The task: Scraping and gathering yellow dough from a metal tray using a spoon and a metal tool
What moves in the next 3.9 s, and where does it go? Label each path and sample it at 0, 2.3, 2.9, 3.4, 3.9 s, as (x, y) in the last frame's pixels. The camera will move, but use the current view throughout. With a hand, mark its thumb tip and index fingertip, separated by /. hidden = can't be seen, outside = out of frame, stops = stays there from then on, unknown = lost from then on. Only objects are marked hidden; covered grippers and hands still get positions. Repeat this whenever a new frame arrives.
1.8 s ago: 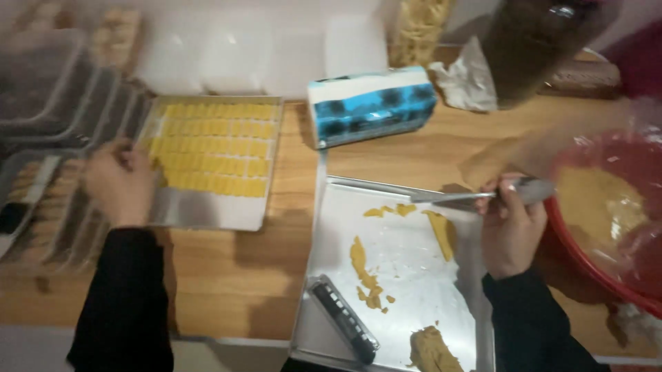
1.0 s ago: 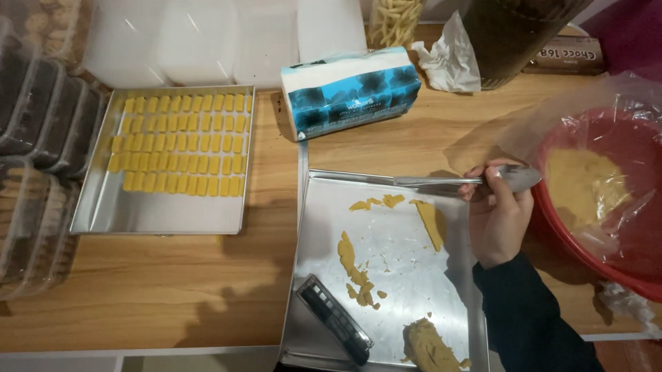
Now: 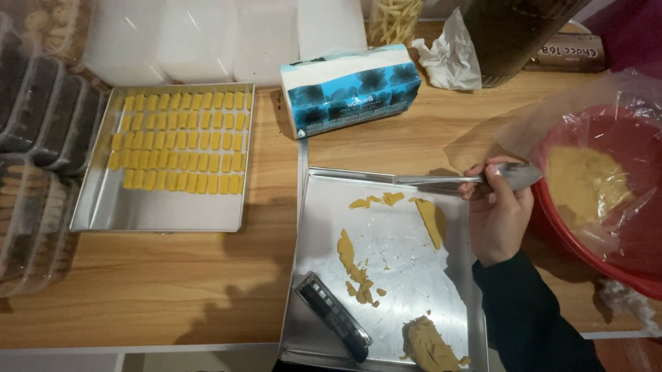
metal spoon: (474, 180) (318, 201) (312, 199) (313, 194) (317, 195)
metal dough cutter with black handle: (333, 316) (510, 342) (445, 238) (471, 254) (557, 358)
left hand: outside/(240, 321) (339, 171)/(332, 208) (329, 167)/(327, 205) (326, 164)/(324, 201) (334, 163)/(328, 201)
right hand: (492, 165)/(490, 159) (510, 343)/(524, 326) (460, 227)/(460, 207) (488, 256)/(495, 234) outside

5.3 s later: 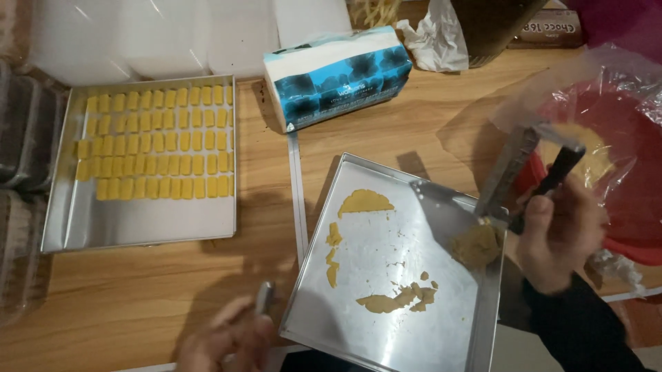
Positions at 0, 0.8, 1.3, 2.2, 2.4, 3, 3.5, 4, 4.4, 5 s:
metal spoon: (261, 305) (283, 228) (297, 234) (297, 228) (297, 226) (294, 226) (287, 231) stops
metal dough cutter with black handle: (528, 176) (361, 232) (362, 230) (365, 226) (365, 225) (365, 218) (360, 224) (354, 223) (356, 224) (344, 218)
metal tray with dough scraps: (398, 269) (410, 254) stops
left hand: (266, 323)/(268, 315) (301, 186)/(288, 237) (313, 197)/(300, 238) (310, 194)/(303, 237) (310, 194)/(303, 238) (309, 195)/(302, 239) (305, 192)/(295, 235) (308, 199)/(298, 235) (306, 196)/(298, 235) (302, 194)/(297, 234)
right hand: (543, 201)/(561, 177) (378, 245)/(380, 234) (376, 249)/(378, 228) (376, 248)/(378, 229) (378, 249)/(380, 229) (389, 232)/(384, 218) (387, 235)/(384, 222) (381, 236)/(379, 221) (382, 238)/(384, 216) (374, 235)/(380, 186)

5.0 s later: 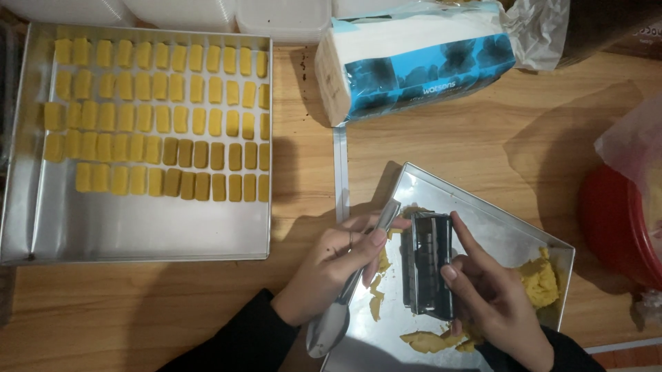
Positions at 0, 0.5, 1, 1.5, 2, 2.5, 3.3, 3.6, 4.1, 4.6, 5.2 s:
metal tray with dough scraps: (456, 279) (456, 279) (456, 279) (456, 279) (456, 279) (449, 296) stops
left hand: (382, 232)/(367, 281) (388, 236)/(373, 288) (387, 239)/(372, 289) (388, 238)/(375, 288) (388, 239)/(374, 289) (390, 240)/(372, 286) (392, 238)/(377, 287) (389, 233)/(377, 285) (391, 232)/(378, 281) (394, 243)/(381, 287) (394, 238)/(377, 285)
right hand: (446, 277)/(454, 214) (440, 274)/(445, 215) (442, 272)/(448, 214) (439, 271)/(445, 208) (437, 273)/(447, 207) (424, 168)/(416, 164) (415, 160)/(417, 170) (414, 158)/(419, 170) (412, 160)/(417, 170) (409, 161)/(421, 168) (403, 167)/(413, 170)

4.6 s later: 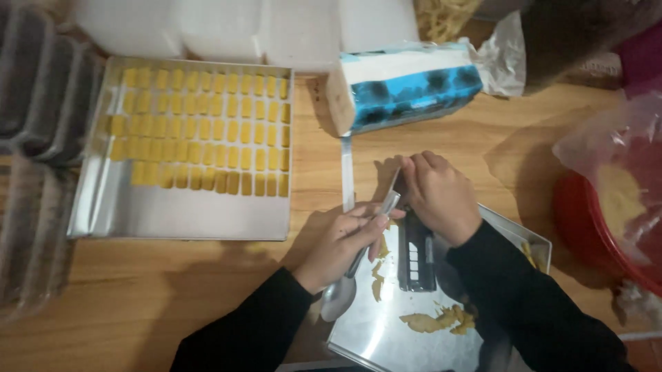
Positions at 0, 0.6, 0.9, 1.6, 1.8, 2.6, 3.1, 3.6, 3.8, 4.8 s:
metal spoon: (358, 258) (357, 255) (358, 255) (358, 254) (358, 255) (358, 256) (357, 250) (351, 247) stops
metal tray with dough scraps: (442, 282) (440, 280) (437, 279) (439, 277) (440, 276) (450, 277) (452, 280) (457, 282) (454, 276) (454, 276)
left hand: (388, 217)/(378, 259) (388, 213)/(375, 257) (386, 214)/(375, 256) (387, 214)/(375, 257) (386, 215)/(374, 255) (388, 209)/(375, 255) (380, 203)/(374, 250) (362, 201)/(361, 242) (363, 202)/(361, 241) (364, 199)/(369, 237)
right hand: (400, 163)/(411, 172) (396, 167)/(404, 172) (397, 162)/(402, 170) (397, 165)/(402, 171) (399, 162)/(402, 170) (395, 166)/(401, 176) (392, 170)/(393, 174) (441, 191)/(433, 173) (428, 261)/(429, 224) (420, 270)/(417, 230)

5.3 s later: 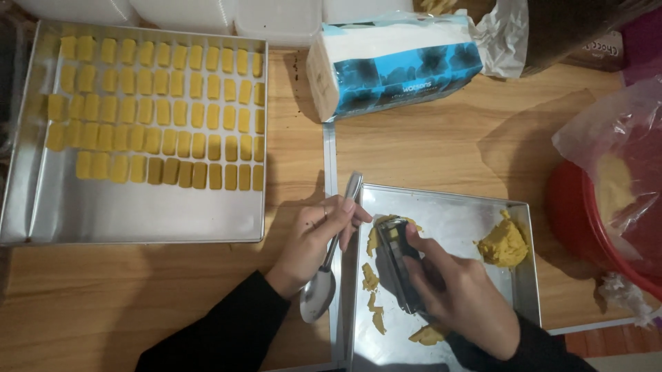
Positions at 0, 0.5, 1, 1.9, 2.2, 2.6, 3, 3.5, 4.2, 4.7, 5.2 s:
metal spoon: (332, 249) (332, 249) (333, 251) (332, 256) (332, 258) (334, 256) (337, 255) (336, 256) (364, 239) (370, 232) (368, 233)
metal dough cutter with black handle: (403, 266) (404, 266) (403, 266) (398, 268) (402, 268) (446, 280) (431, 331) outside (450, 367) stops
left hand: (349, 200)/(349, 247) (349, 202)/(345, 247) (352, 205)/(348, 250) (356, 207)/(347, 255) (359, 211)/(347, 256) (361, 213)/(349, 258) (360, 212)/(355, 256) (360, 213)/(359, 256) (345, 203)/(374, 212) (342, 193)/(360, 226) (339, 191)/(359, 226)
right hand: (408, 271)/(407, 234) (408, 272)/(407, 237) (409, 271)/(408, 235) (410, 270)/(409, 236) (415, 268)/(415, 231) (459, 282)/(455, 232) (447, 347)/(424, 312) outside (505, 288)/(494, 259) unknown

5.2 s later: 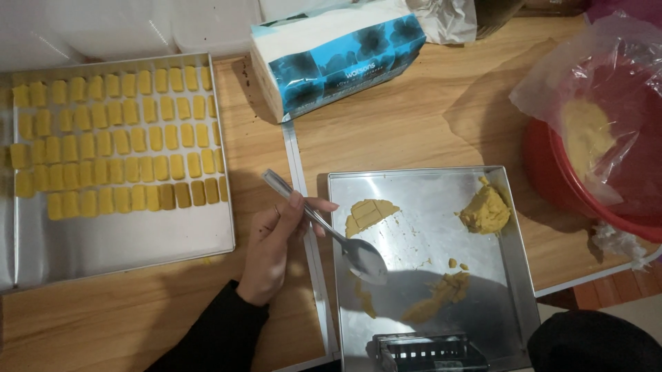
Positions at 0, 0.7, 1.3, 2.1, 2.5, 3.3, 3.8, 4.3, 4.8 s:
metal spoon: (329, 229) (372, 236) (446, 199) (424, 216) (422, 219) (420, 222) (419, 225) (416, 229) (412, 233)
left hand: (293, 194)/(320, 224) (325, 216)/(358, 215) (343, 226)/(340, 202) (341, 221)/(336, 205) stops
right hand: (620, 288)/(608, 270) (377, 273)/(360, 245) (439, 219)/(416, 210) (420, 220)/(400, 226) (418, 220)/(397, 225) (416, 224)/(392, 228) (415, 228)/(390, 229) (412, 229)/(388, 232) (403, 227)/(381, 229)

